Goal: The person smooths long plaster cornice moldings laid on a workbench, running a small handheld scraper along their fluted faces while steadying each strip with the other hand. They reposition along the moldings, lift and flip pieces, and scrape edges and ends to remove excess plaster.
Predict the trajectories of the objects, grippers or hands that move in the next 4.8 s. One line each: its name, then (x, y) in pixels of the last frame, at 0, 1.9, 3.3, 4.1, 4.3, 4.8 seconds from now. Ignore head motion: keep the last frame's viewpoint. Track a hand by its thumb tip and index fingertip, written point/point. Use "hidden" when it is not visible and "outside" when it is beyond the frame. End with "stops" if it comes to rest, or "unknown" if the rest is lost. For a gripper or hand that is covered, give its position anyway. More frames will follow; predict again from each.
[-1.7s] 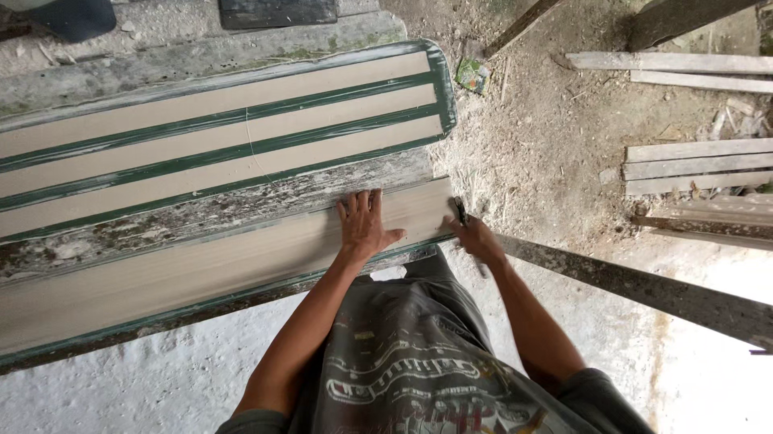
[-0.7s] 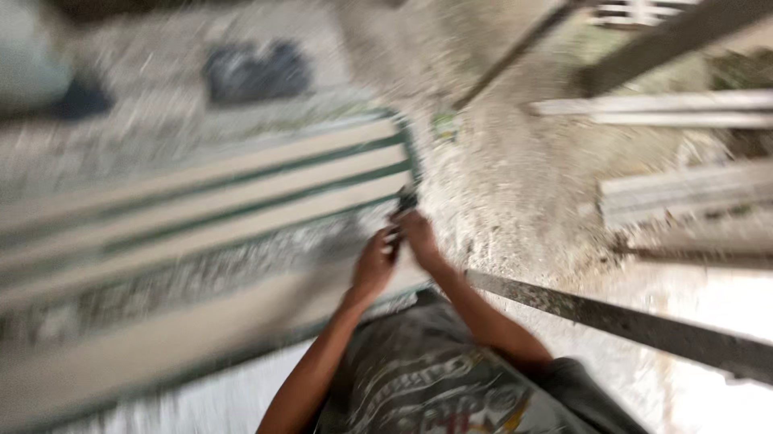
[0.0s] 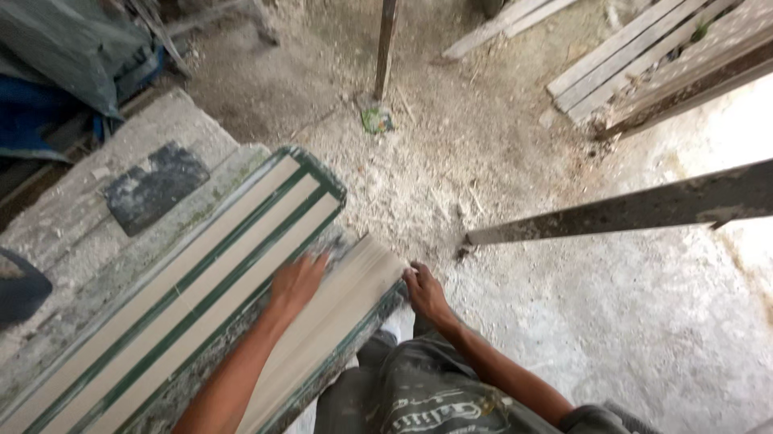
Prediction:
small handheld scraper knife: (324, 247) (427, 187) (321, 215) (220, 291) (176, 335) (140, 365)
left hand: (318, 267)/(320, 259) (329, 283)/(291, 298) (335, 293)/(279, 326) (254, 338)/(196, 411) (255, 341)/(201, 405) (212, 379)/outside
right hand: (409, 271)/(414, 265) (425, 197)/(405, 188) (322, 219)/(308, 237) (221, 310)/(219, 326) (179, 354)/(175, 368) (144, 384)/(141, 396)

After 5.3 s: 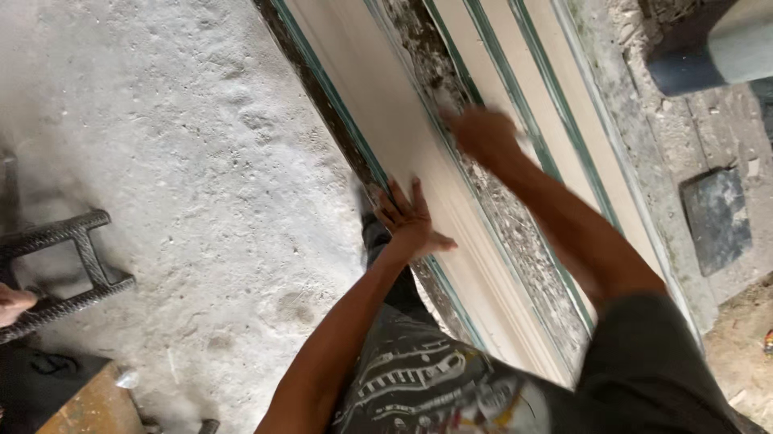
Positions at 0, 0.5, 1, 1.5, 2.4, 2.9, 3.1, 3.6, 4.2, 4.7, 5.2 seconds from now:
small handheld scraper knife: (486, 128) (459, 100) (466, 120) outside outside outside outside outside outside outside outside
left hand: (455, 243)/(409, 179) (451, 275)/(424, 206) (332, 39)/outside outside outside outside outside outside outside outside outside
right hand: (464, 132)/(446, 112) (443, 100)/(424, 74) (444, 111)/(423, 83) outside outside outside outside outside outside outside outside

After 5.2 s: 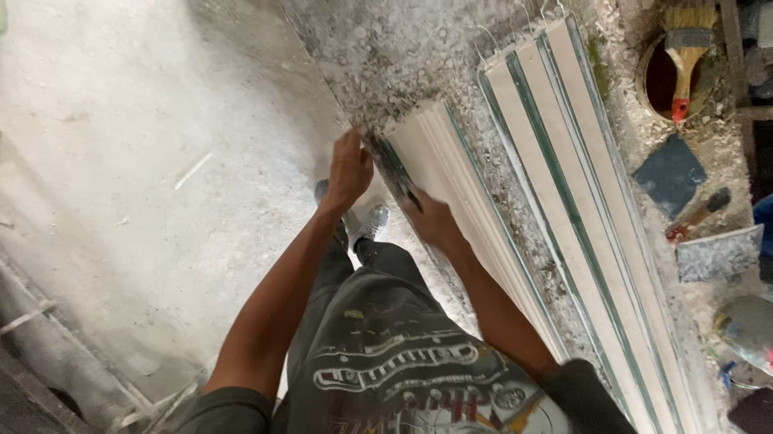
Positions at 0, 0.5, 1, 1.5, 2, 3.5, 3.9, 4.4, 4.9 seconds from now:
small handheld scraper knife: (414, 200) (411, 195) (382, 146) (388, 151) (378, 168) (363, 189) (354, 193) (352, 200) (362, 190)
left hand: (364, 148)/(364, 122) (362, 140)/(355, 105) (366, 147)/(362, 113) (360, 157)/(356, 131) (362, 143)/(365, 136) (377, 160)/(387, 155) (390, 195)/(379, 178) (389, 204)/(384, 190) (386, 203)/(383, 190)
right hand: (406, 204)/(416, 188) (384, 172)/(394, 155) (382, 157)/(387, 151) (389, 180)/(390, 178) (379, 177)/(382, 171) (362, 190)/(352, 196) (349, 190)/(342, 196) (355, 196)/(341, 203) (368, 177)/(363, 184)

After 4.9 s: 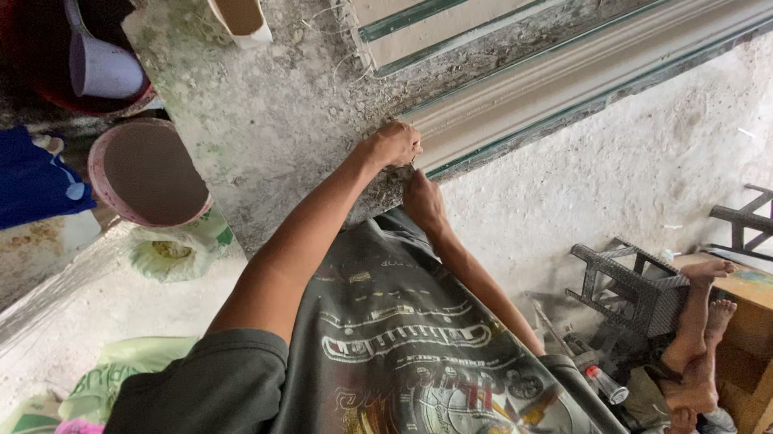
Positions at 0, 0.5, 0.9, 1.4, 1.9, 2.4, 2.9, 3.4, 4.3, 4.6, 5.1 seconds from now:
small handheld scraper knife: (413, 175) (411, 170) (414, 173) (408, 168) (412, 189) (412, 179) (415, 170) (419, 182) (428, 185) (435, 190) (425, 169)
left hand: (429, 150)/(414, 148) (428, 153)/(410, 152) (426, 139)/(418, 131) (406, 152)/(398, 151) (408, 154)/(402, 154) (407, 155)/(405, 158) (406, 150)/(398, 140) (408, 149)/(402, 154) (415, 166)/(411, 178) (414, 163)/(412, 159) (401, 115)/(398, 112)
right hand: (402, 168)/(408, 171) (403, 174)/(410, 175) (403, 165)/(400, 162) (404, 153)/(413, 159) (396, 163)/(399, 173) (401, 153)/(409, 159) (406, 156)/(415, 161) (400, 146)/(406, 147) (401, 143)/(410, 150) (400, 145)/(408, 145) (403, 160)/(410, 164)

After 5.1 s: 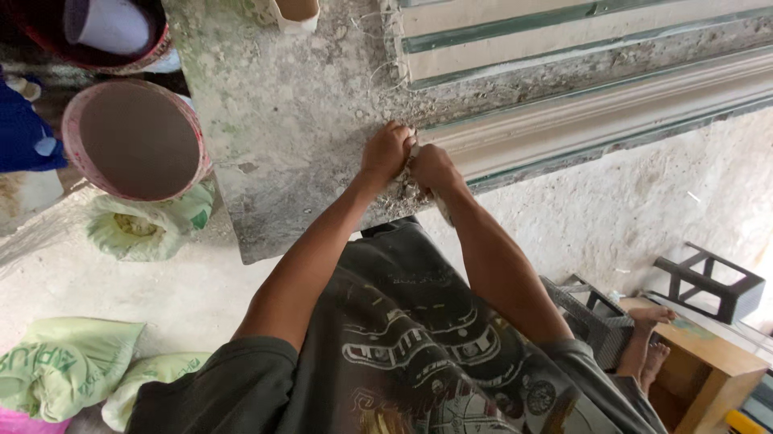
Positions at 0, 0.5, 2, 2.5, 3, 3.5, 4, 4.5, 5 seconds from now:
small handheld scraper knife: (430, 190) (435, 188) (414, 225) (402, 230) (388, 238) (408, 220) (414, 213) (408, 205) (532, 173)
left hand: (417, 135)/(413, 132) (419, 132)/(411, 131) (401, 147)/(411, 124) (396, 146)/(400, 136) (385, 152)/(386, 142) (376, 159)/(365, 141) (424, 183)/(428, 167) (409, 173)/(414, 161) (405, 177)/(413, 163)
right hand: (411, 178)/(416, 183) (410, 157)/(415, 168) (403, 239)/(408, 215) (390, 237)/(397, 209) (378, 254)/(381, 225) (396, 232)/(411, 209) (429, 197)/(421, 192) (430, 179)/(428, 184) (556, 135)/(559, 143)

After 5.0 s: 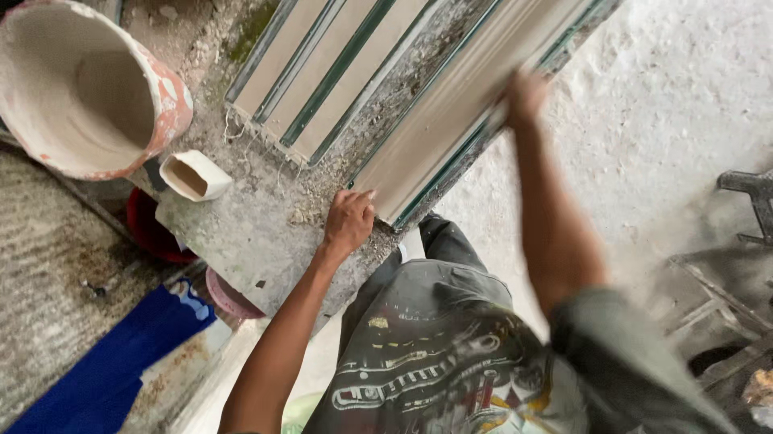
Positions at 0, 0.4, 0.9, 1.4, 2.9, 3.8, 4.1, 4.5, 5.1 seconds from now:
small handheld scraper knife: (507, 106) (424, 196) (604, 2) outside outside outside outside outside outside
left hand: (373, 202)/(376, 186) (385, 193)/(382, 174) (498, 84)/(485, 41) (504, 72)/(497, 37) outside outside outside outside outside
right hand: (498, 52)/(515, 54) (435, 152)/(433, 162) outside outside outside outside outside outside outside

